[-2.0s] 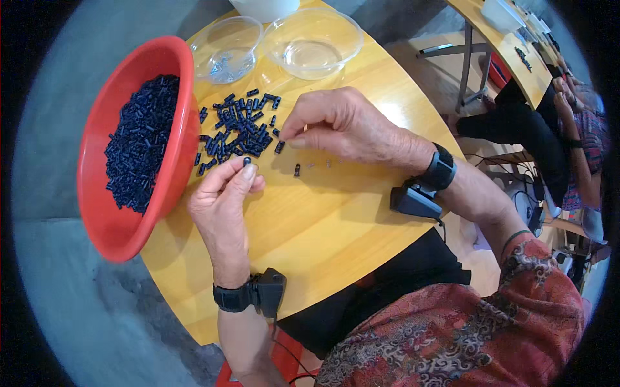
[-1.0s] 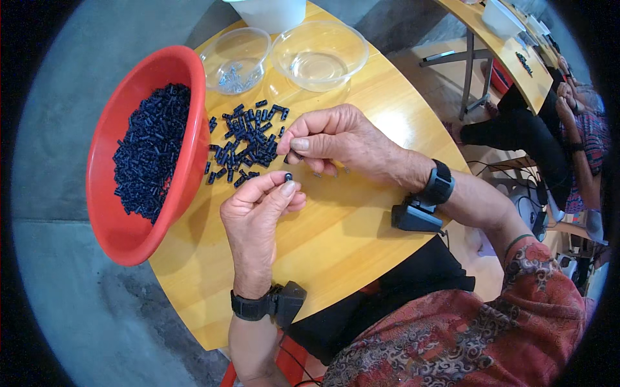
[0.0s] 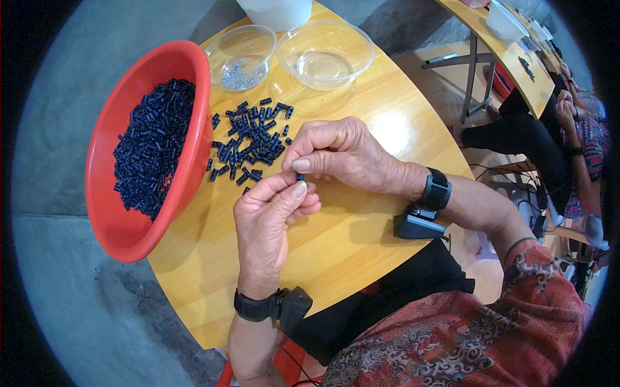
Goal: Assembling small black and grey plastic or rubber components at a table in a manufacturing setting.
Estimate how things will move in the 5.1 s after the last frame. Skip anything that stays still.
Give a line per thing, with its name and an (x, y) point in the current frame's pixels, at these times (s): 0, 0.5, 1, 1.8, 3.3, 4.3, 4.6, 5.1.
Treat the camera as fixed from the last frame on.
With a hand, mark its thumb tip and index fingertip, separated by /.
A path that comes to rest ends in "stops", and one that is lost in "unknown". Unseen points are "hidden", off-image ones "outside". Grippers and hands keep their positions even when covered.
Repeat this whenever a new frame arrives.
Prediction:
black cylindrical sleeve: (300, 178) (296, 183) (292, 175) (297, 180) hidden (300, 173) (327, 70) (325, 58)
left hand: (296, 185)/(299, 175) (294, 187)/(296, 179) (290, 182)/(288, 174) (286, 186)/(293, 175) (305, 193)/(316, 198) (288, 177)/(298, 181) (239, 172)/(238, 166) (241, 171)/(239, 165)
right hand: (297, 165)/(290, 167) (297, 180)/(292, 179) (299, 160)/(298, 161) (299, 166)/(304, 169) (317, 199)/(324, 183) (308, 179)/(309, 160) (330, 80)/(320, 61) (328, 57)/(322, 41)

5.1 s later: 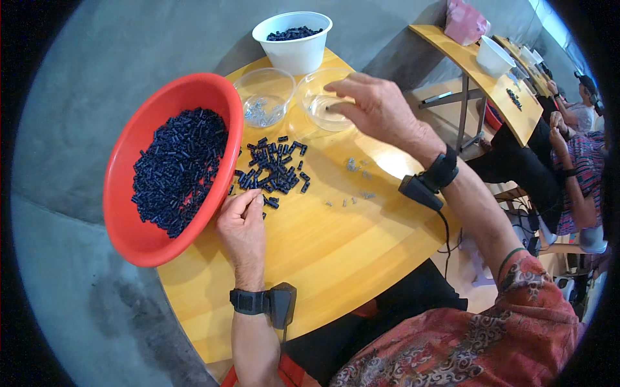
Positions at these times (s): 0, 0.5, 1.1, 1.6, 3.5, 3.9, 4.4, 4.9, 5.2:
white tub of black parts: (294, 43) (294, 43) (291, 44) (299, 49) (298, 58) stops
black cylindrical sleeve: hidden hidden hidden hidden (292, 213) (292, 213) (292, 213) (275, 229) (278, 222)
small black plunger pin: hidden hidden hidden hidden (291, 206) (296, 203) (304, 198) stops
left hand: (258, 198)/(257, 192) (261, 201)/(260, 195) (261, 202)/(259, 197) (259, 202)/(258, 196) (272, 205)/(269, 199) (290, 215)/(285, 214) (290, 224)/(279, 211) (286, 231)/(278, 220) (285, 208)/(283, 207)
right hand: (340, 104)/(335, 90) (330, 19)/(334, 30) (324, 26)/(322, 35) (326, 27)/(322, 36) (306, 205)/(303, 198) (300, 210)/(301, 203) (312, 199)/(306, 193) (308, 200)/(299, 201) (307, 200)/(296, 203)

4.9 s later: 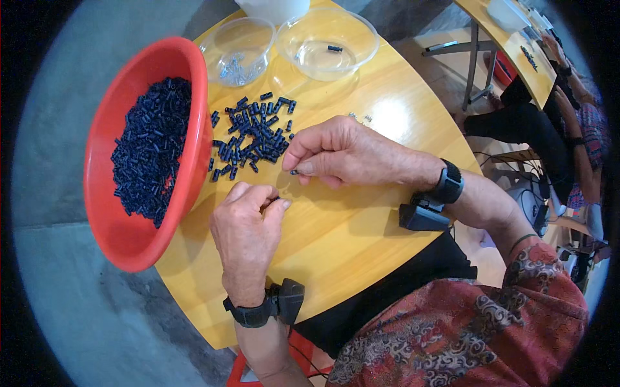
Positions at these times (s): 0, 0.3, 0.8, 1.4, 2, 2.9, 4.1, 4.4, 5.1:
black cylindrical sleeve: (265, 205) (267, 197) (271, 182) (277, 182) (268, 179) (268, 176) (280, 176) (283, 178) (372, 210)
small black plunger pin: (294, 172) (293, 173) (289, 175) (290, 175) (290, 177) hidden hidden hidden (286, 192)
left hand: (279, 205)/(269, 194) (274, 181)/(272, 179) (270, 183)/(274, 168) (274, 185)/(279, 171) (259, 178)/(266, 166) (260, 180)/(263, 167) (278, 184)/(275, 170) (281, 182)/(280, 170) (361, 212)/(369, 205)
right hand: (301, 170)/(290, 171) (298, 171)/(286, 174) (301, 174)/(294, 179) (299, 172)/(299, 174) (298, 172)/(293, 170) (303, 196)/(299, 183) (371, 108)/(372, 102) (368, 108)/(370, 101) (340, 121)/(330, 122)

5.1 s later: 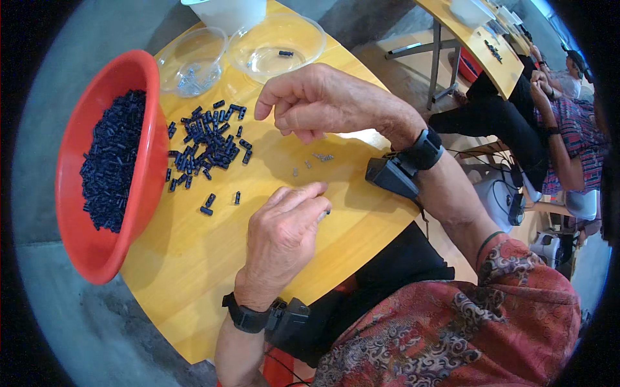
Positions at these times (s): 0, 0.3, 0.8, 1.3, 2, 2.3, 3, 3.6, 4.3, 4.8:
black cylindrical sleeve: (327, 212) (266, 184) (243, 176) (248, 176) (243, 175) (252, 179) (249, 177) (247, 176) (248, 177) (197, 175)
tiny metal spring: hidden (275, 133) (257, 145) (246, 166) (243, 170) hidden hidden hidden hidden hidden
left hand: (317, 215)/(324, 206) (258, 191)/(259, 180) (238, 184)/(239, 169) (242, 187)/(242, 170) (235, 183)/(236, 168) (243, 183)/(244, 167) (237, 184)/(240, 170) (245, 182)/(243, 170) (245, 183)/(244, 172) (197, 183)/(195, 171)
right hand: (286, 124)/(278, 126) (268, 124)/(259, 130) (252, 131)/(254, 141) (246, 154)/(249, 157) (247, 165)/(250, 162) (247, 169)/(249, 164) (259, 179)/(257, 174) (247, 165)/(248, 169) (255, 171)/(248, 166) (255, 177)/(251, 168)

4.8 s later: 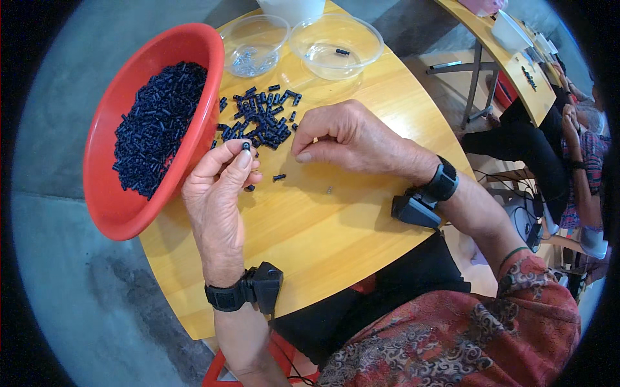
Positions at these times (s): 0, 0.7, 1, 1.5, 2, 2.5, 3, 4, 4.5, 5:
black cylindrical sleeve: (246, 147) (255, 146) (276, 151) (282, 152) (288, 154) (289, 161) (283, 150) (279, 153) (287, 160) (287, 161)
small black plunger pin: (279, 177) (285, 148) (289, 133) (282, 142) (284, 146) (286, 155) hidden hidden hidden hidden
left hand: (246, 154)/(245, 143) (253, 155)/(252, 143) (273, 158)/(275, 147) unknown
right hand: (304, 159)/(301, 149) (285, 161)/(283, 158) (290, 125)/(280, 133) (285, 132)/(277, 136) (290, 139)/(280, 142) (288, 152)/(280, 150) (291, 134)/(277, 140) (289, 162)/(290, 142) (296, 179)/(307, 154) (296, 172)/(302, 157)

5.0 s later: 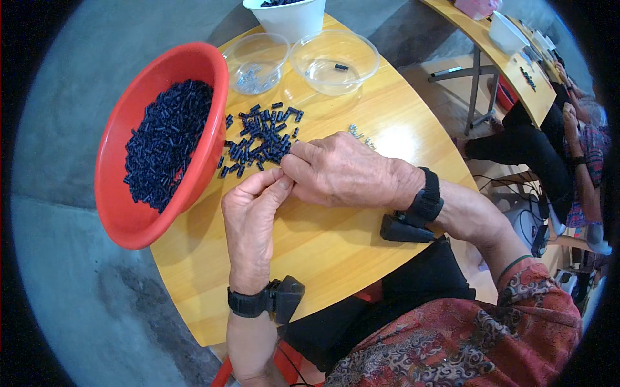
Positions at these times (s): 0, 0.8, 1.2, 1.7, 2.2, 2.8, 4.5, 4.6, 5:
black cylindrical sleeve: (291, 176) (291, 178) (290, 179) (288, 179) (286, 180) (290, 187) (344, 56) (340, 58) (324, 91)
left hand: (287, 179)/(289, 169) (288, 181)/(297, 181) (297, 192)/(306, 190) (294, 198)/(302, 196) (284, 186)/(295, 187) (288, 190)/(297, 191) (326, 204)/(324, 194) (329, 206)/(328, 196) (305, 197)/(302, 190)
right hand: (299, 187)/(305, 172) (299, 193)/(308, 171) (311, 199)/(322, 185) (306, 206)/(315, 191) (298, 198)/(312, 175) (299, 200)/(310, 181) (344, 61)/(346, 51) (346, 60)/(347, 49) (320, 141)/(318, 133)

